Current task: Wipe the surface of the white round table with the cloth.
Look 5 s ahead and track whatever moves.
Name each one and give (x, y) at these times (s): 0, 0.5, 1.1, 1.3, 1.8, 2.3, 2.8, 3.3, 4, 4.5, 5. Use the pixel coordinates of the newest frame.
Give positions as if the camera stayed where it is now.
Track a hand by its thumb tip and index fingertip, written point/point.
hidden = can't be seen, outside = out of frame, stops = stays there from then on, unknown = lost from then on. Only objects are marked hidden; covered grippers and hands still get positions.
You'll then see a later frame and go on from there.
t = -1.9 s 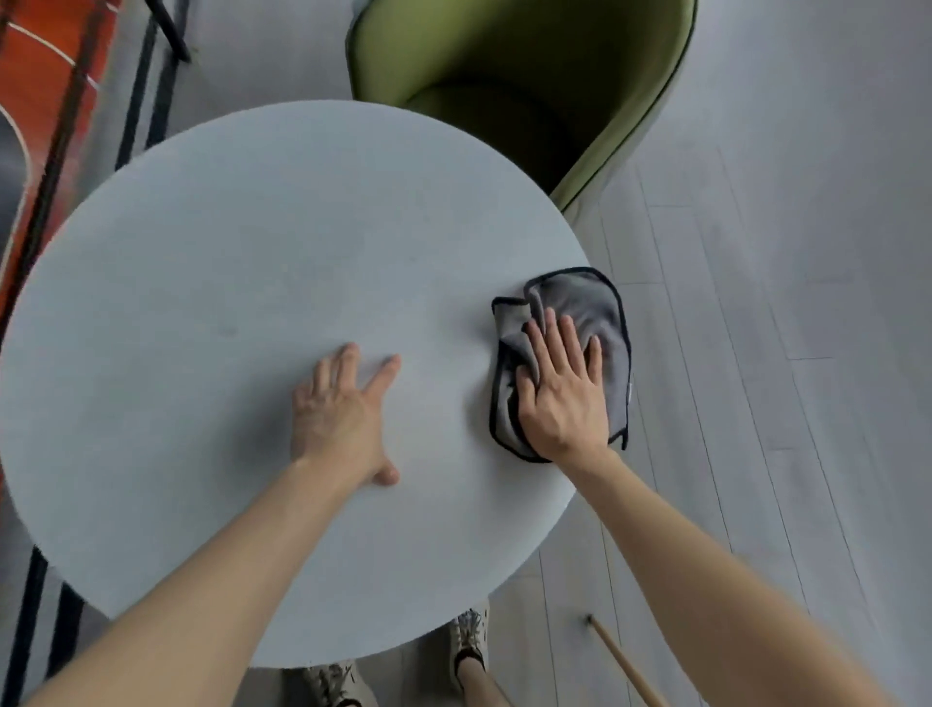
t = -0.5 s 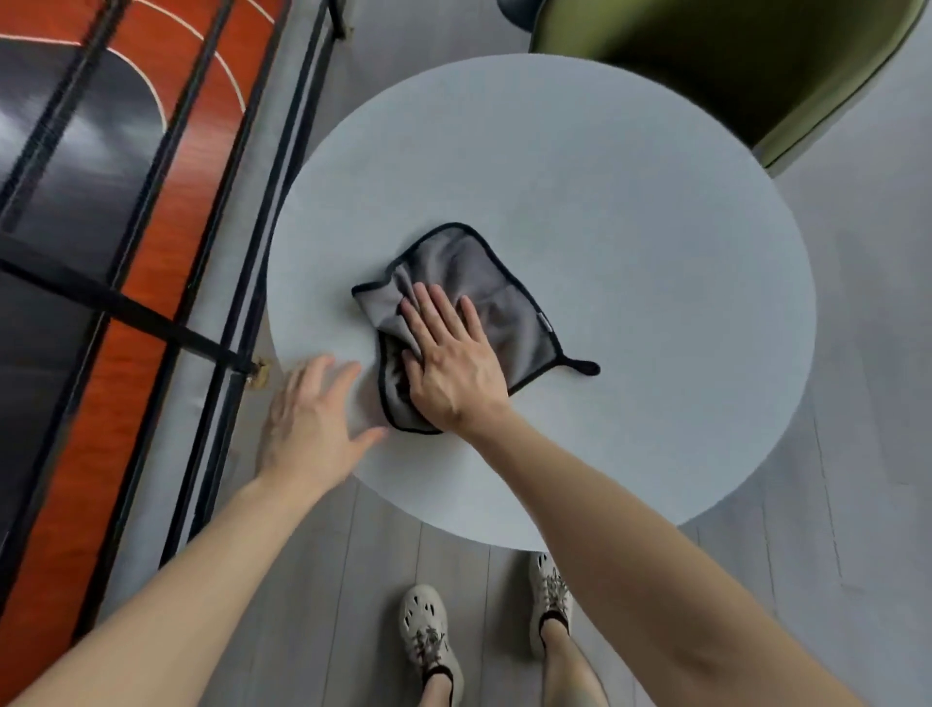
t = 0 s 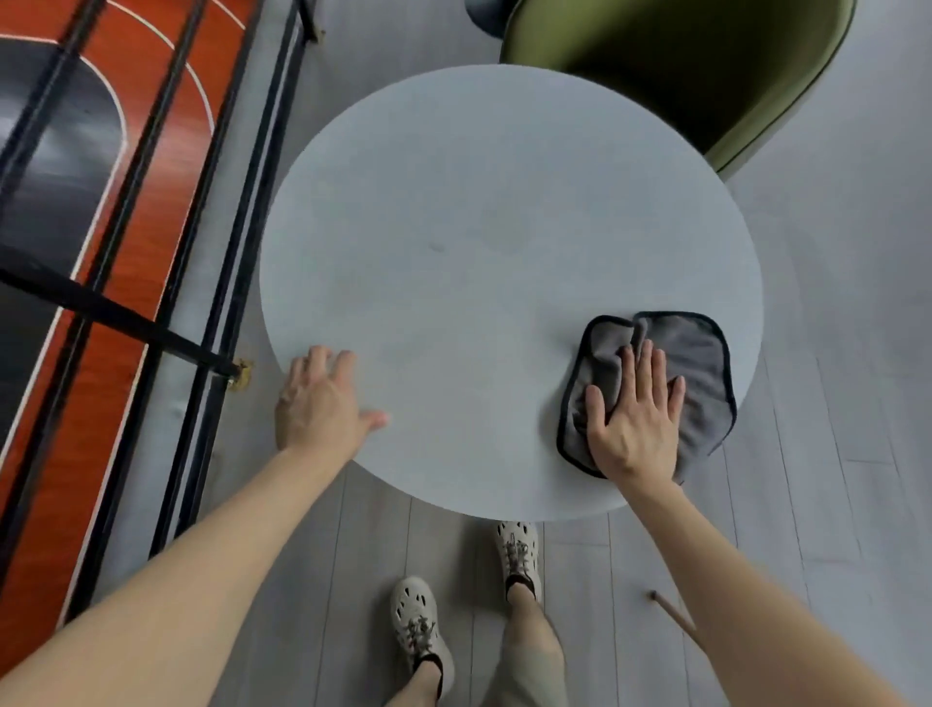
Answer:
gray cloth with black trim: (648, 391) (428, 270) (341, 232) (351, 291) (333, 227) (315, 293) (410, 423) (445, 416) (530, 448) (679, 366) (661, 368)
left hand: (391, 414)/(352, 361) (382, 414)/(346, 356) (480, 437)/(392, 418) (490, 449)/(392, 423) (480, 453)/(386, 423) (535, 430)/(476, 530) (541, 427)/(492, 523) (564, 425)/(532, 521) (648, 550)/(627, 561) (666, 542)/(623, 520) (663, 488)/(627, 472)
right hand: (594, 387)/(634, 349) (391, 305)/(378, 259) (318, 260)/(288, 225) (343, 338)/(296, 316) (312, 258)/(280, 223) (310, 330)/(258, 321) (439, 458)/(389, 489) (489, 446)/(445, 479) (573, 514)/(495, 491) (693, 411)/(649, 395) (666, 406)/(625, 386)

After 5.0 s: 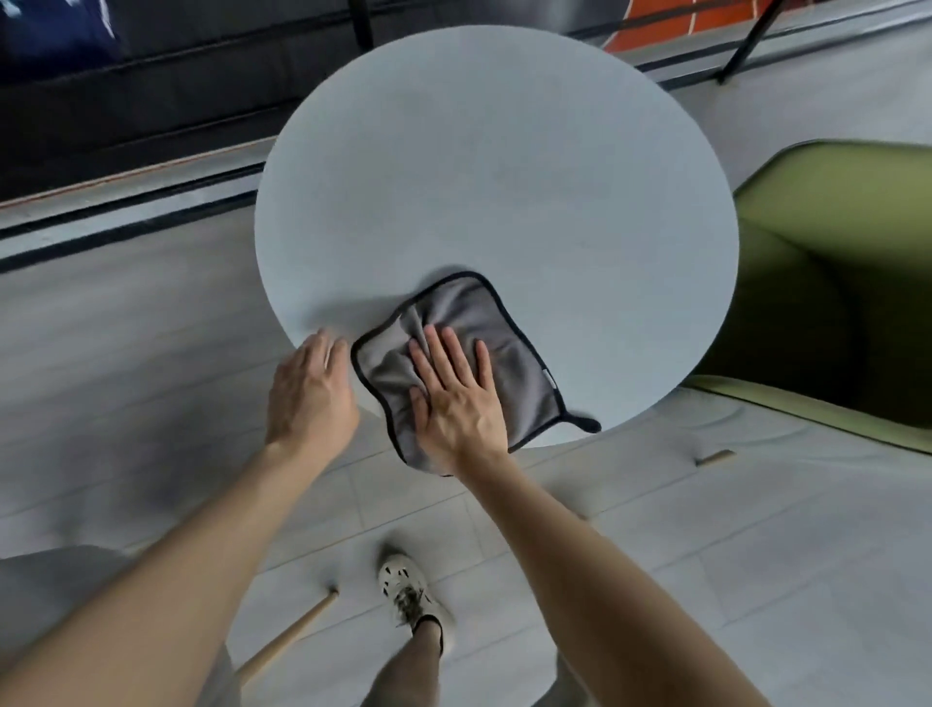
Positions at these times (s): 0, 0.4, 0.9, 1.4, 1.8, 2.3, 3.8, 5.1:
gray cloth with black trim: (456, 370) (654, 324) (646, 140) (578, 182) (645, 295) (624, 359) (430, 380) (431, 363)
left hand: (334, 391)/(337, 354) (510, 322)/(485, 275) (548, 297)/(515, 203) (545, 295)/(514, 202) (527, 296)/(509, 276) (458, 370)/(460, 350) (290, 345)/(323, 301) (312, 300)/(378, 284)
right hand: (418, 383)/(421, 337) (624, 329)/(633, 284) (613, 131)/(621, 101) (550, 195)/(541, 161) (607, 308)/(604, 263) (603, 379)/(610, 339) (380, 403)/(385, 345) (392, 337)/(445, 318)

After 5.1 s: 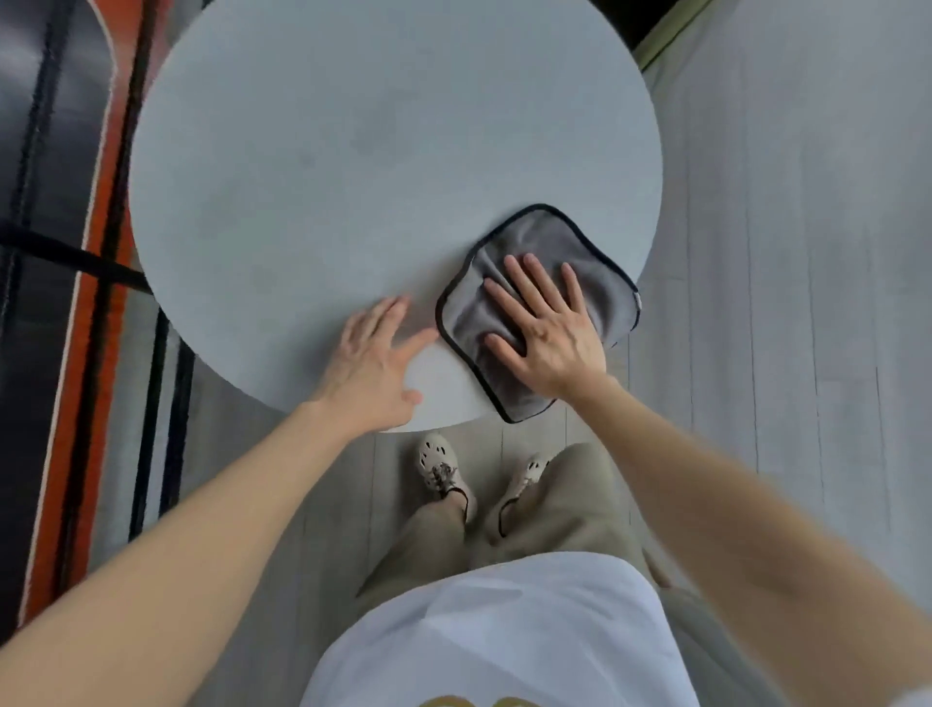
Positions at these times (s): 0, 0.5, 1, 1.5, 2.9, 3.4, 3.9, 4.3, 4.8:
gray cloth with black trim: (536, 306) (553, 342) (501, 390) (327, 404) (210, 240) (228, 125) (252, 57) (294, 30) outside
left hand: (421, 396)/(431, 325) (435, 382)/(443, 312) (438, 376)/(452, 325) (183, 321)/(198, 272) (150, 218)/(178, 234) (178, 74)/(193, 85) (225, 8)/(228, 41) outside/(272, 7) outside
right hand: (491, 333)/(497, 275) (544, 340)/(596, 322) (485, 393)/(536, 387) (305, 406)/(321, 376) (233, 263)/(248, 233) (260, 177)/(276, 137) (299, 72)/(311, 80) (376, 36)/(419, 7) (493, 78)/(534, 65)

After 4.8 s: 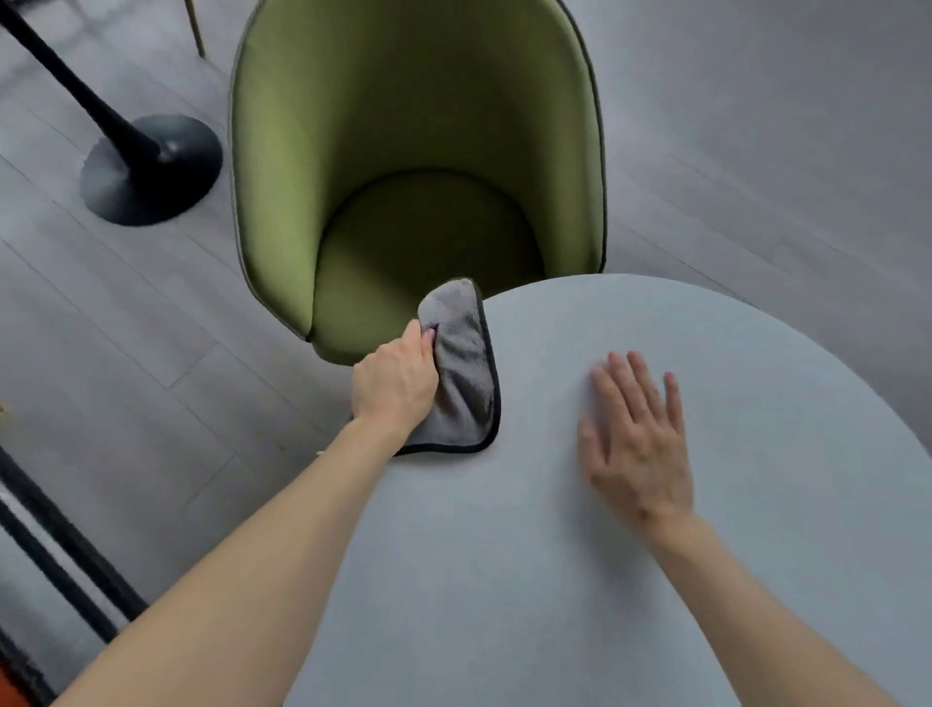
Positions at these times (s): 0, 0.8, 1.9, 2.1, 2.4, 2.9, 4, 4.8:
gray cloth with black trim: (449, 373) (610, 325) (851, 504) (891, 649) (834, 510) (460, 586) outside (621, 500)
left hand: (427, 326)/(418, 348) (632, 299)/(625, 252) (586, 402)/(571, 375) (594, 444)/(576, 400) (463, 533)/(435, 489) outside/(315, 654) outside outside
right hand: (593, 415)/(600, 366) (694, 362)/(704, 350) (819, 460)/(839, 407) (781, 613)/(822, 531) (752, 476)/(781, 417) (411, 640)/(364, 572) outside (561, 555)/(534, 472)

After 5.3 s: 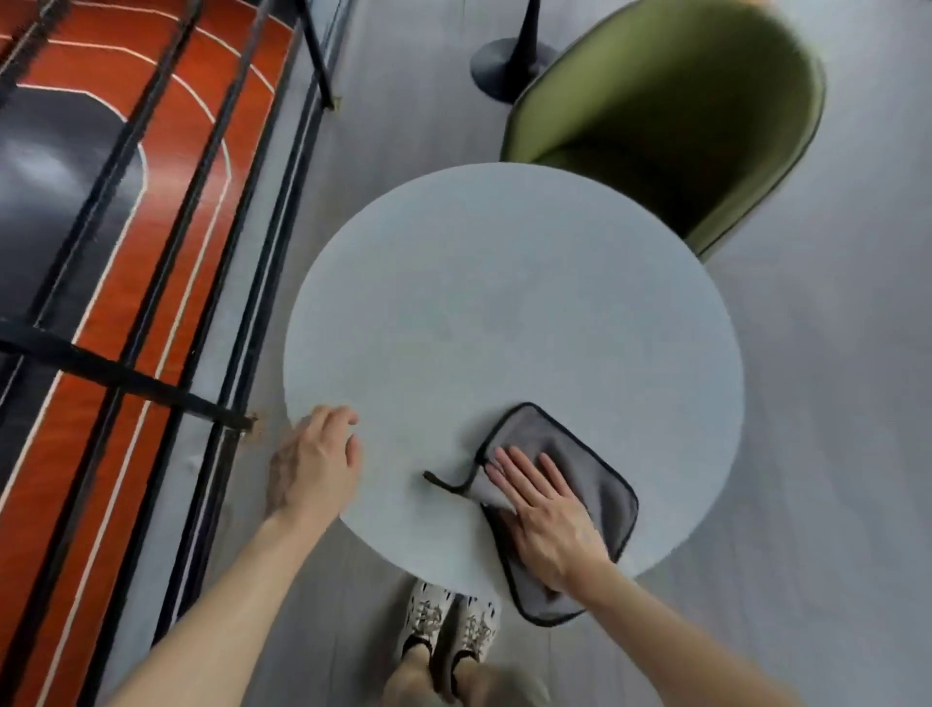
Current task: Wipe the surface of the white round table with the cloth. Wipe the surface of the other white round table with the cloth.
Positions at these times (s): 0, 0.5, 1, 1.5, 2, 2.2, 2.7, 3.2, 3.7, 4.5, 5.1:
gray cloth with black trim: (553, 507) outside outside outside outside outside outside outside outside outside outside
left hand: (347, 441)/(348, 424) (852, 523)/(798, 498) outside outside outside outside outside outside outside outside outside
right hand: (511, 505)/(499, 458) outside outside outside outside outside outside outside outside outside outside

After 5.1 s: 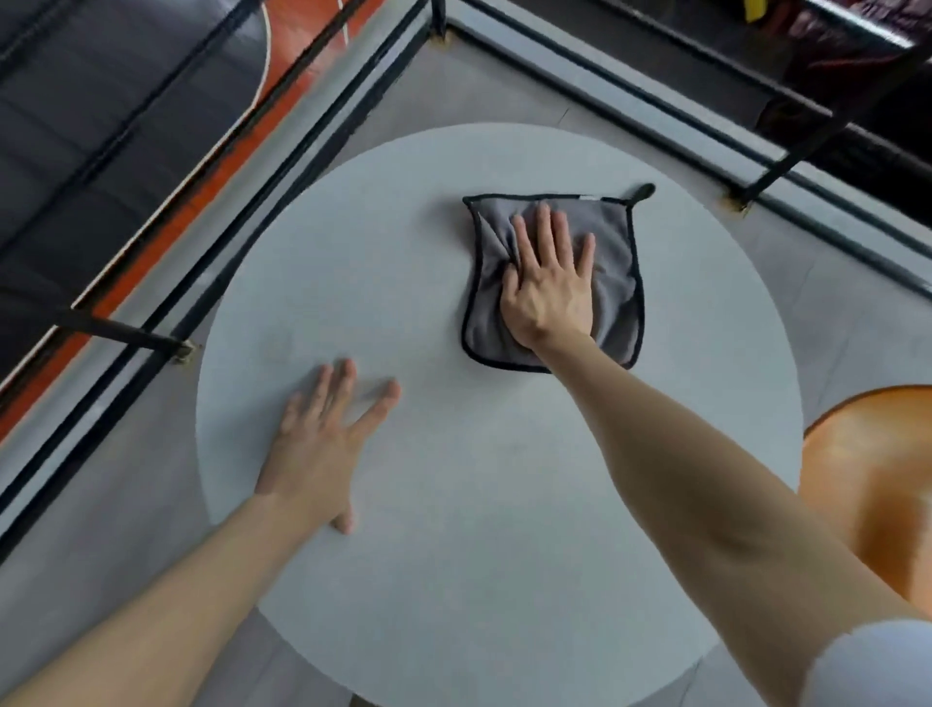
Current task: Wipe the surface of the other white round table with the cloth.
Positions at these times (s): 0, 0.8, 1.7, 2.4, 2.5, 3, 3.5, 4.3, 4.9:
gray cloth with black trim: (553, 281) (670, 307) (616, 316) (680, 404) (689, 347) (422, 195) (463, 185) (713, 450) (722, 432)
left hand: (366, 524)/(391, 367) (371, 538)/(396, 374) (379, 537)/(403, 374) (407, 435)/(429, 303) (403, 437)/(422, 304) (397, 430)/(406, 299) (396, 432)/(410, 299) (397, 442)/(418, 319) (571, 410)/(644, 317)
right hand: (514, 267)/(526, 220) (634, 294)/(648, 253) (583, 296)/(595, 255) (652, 372)/(681, 331) (662, 316)/(692, 281) (371, 186)/(368, 149) (424, 167)/(422, 128) (694, 414)/(728, 379) (696, 395)/(722, 354)

